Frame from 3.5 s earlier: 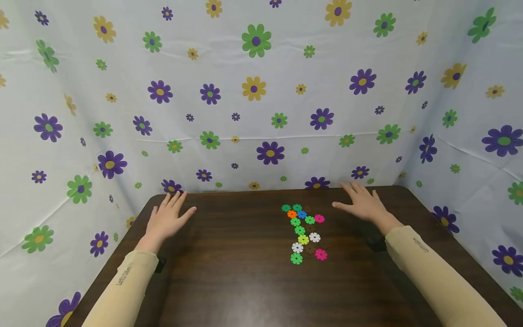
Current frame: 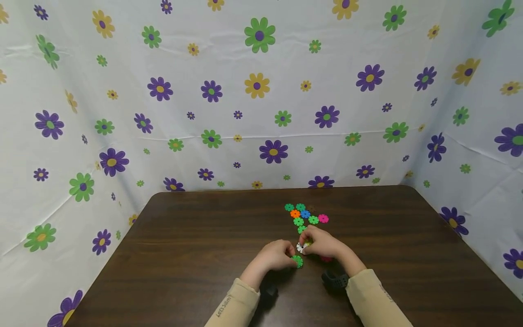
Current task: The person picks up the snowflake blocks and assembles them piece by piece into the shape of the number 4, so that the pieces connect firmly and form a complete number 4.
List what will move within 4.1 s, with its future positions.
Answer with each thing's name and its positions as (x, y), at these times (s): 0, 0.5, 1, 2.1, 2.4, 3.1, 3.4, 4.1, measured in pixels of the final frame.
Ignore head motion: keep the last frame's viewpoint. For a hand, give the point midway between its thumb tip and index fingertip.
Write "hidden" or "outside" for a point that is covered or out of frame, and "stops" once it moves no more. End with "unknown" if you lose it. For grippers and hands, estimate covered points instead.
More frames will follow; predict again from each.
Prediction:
light green snowflake block: (297, 262) (285, 243) (268, 215) (262, 211) (266, 214) stops
white snowflake block: (302, 248) (301, 246) (302, 244) (280, 208) (279, 209) stops
left hand: (295, 266) (283, 247) (268, 217) (260, 213) (263, 215) stops
right hand: (303, 251) (300, 249) (301, 247) (283, 210) (281, 211) (277, 213) stops

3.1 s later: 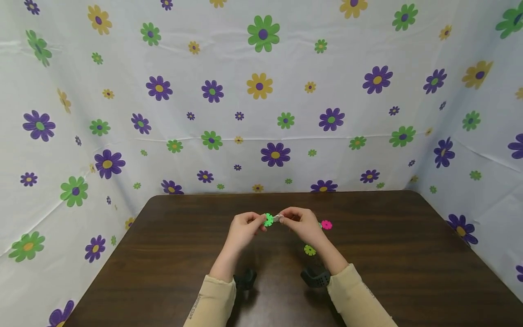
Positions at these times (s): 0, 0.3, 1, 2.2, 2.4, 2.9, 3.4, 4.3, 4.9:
left hand: (266, 222) (267, 223) (267, 225) (266, 227) (264, 228) (268, 232) (269, 228) (268, 227) (274, 229)

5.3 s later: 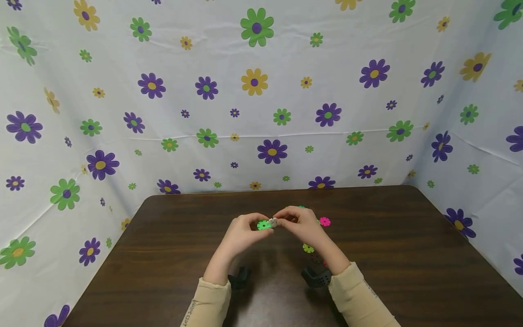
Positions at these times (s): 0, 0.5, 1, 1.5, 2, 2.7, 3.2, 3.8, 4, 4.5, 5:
light green snowflake block: (264, 225) (253, 220) (250, 217) hidden hidden hidden hidden hidden hidden hidden hidden
white snowflake block: (273, 222) (263, 217) (261, 215) (257, 208) (256, 209) (258, 209) (259, 209) (261, 211) (263, 212) (266, 215) (267, 217)
light green snowflake block: hidden (303, 234) (303, 234) (303, 234) (302, 235) (303, 234) (299, 229) (289, 215) (286, 212) (280, 213) (279, 214)
left hand: (271, 228) (260, 223) (258, 218) (254, 215) (255, 214) (256, 215) (257, 216) (259, 216) (260, 218) (263, 220) (264, 221)
right hand: (276, 221) (297, 231) (305, 235) (303, 236) (302, 238) (304, 235) (301, 231) (289, 215) (285, 212) (279, 214) (278, 215)

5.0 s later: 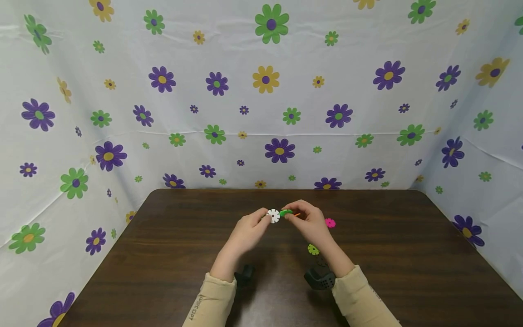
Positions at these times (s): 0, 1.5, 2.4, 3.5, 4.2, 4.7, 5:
light green snowflake block: (302, 225) (302, 225) (302, 225) (302, 225) (298, 218) (294, 211) (292, 211)
right hand: (284, 215) (286, 216) (299, 218) (302, 227) (299, 216) (297, 210) (294, 213)

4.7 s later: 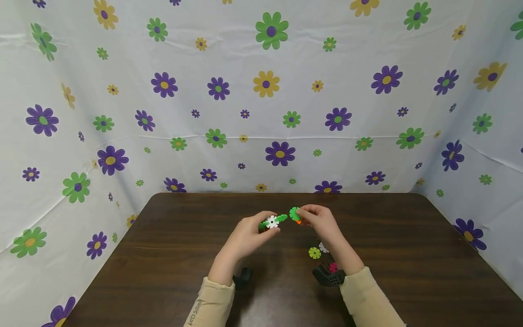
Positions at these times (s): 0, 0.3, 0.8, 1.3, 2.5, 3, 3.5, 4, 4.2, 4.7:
white snowflake block: (272, 222) (272, 222) (273, 223) (276, 225) (273, 231) (266, 225) (259, 221) stops
light green snowflake block: (281, 218) (281, 218) (282, 219) (284, 221) (284, 229) (274, 222) (267, 216) stops
light green snowflake block: (295, 214) (292, 214) (293, 217) (293, 218) (285, 224) (279, 217) (272, 210) stops
left hand: (278, 226) (278, 225) (280, 226) (281, 231) (285, 238) (278, 231) (274, 222) stops
right hand: (297, 213) (295, 216) (293, 219) (293, 220) (286, 226) (312, 221) (321, 235) (320, 236) stops

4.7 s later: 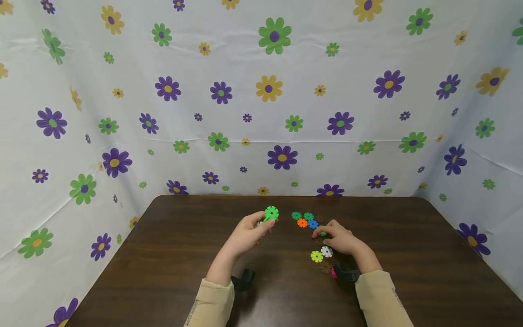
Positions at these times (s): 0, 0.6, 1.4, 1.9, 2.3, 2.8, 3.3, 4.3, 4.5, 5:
light green snowflake block: (267, 219) (267, 221) (266, 220) (267, 222) (268, 223) (273, 228) (272, 230) (275, 229) (273, 230) (271, 227)
light green snowflake block: (271, 213) (272, 214) (271, 214) (272, 216) (274, 218) (280, 222) (281, 224) (282, 226) (281, 227) (277, 223)
brown snowflake block: (319, 241) (315, 240) (315, 241) (306, 219) (296, 215) (292, 216) (289, 217) (289, 218) (288, 220) (284, 216)
left hand: (274, 225) (273, 226) (271, 225) (273, 228) (275, 229) (281, 234) (283, 228) (285, 231) (285, 231) (281, 227)
right hand: (320, 243) (317, 241) (316, 245) (308, 219) (300, 213) (295, 214) (293, 216) (293, 220) (292, 220) (306, 220)

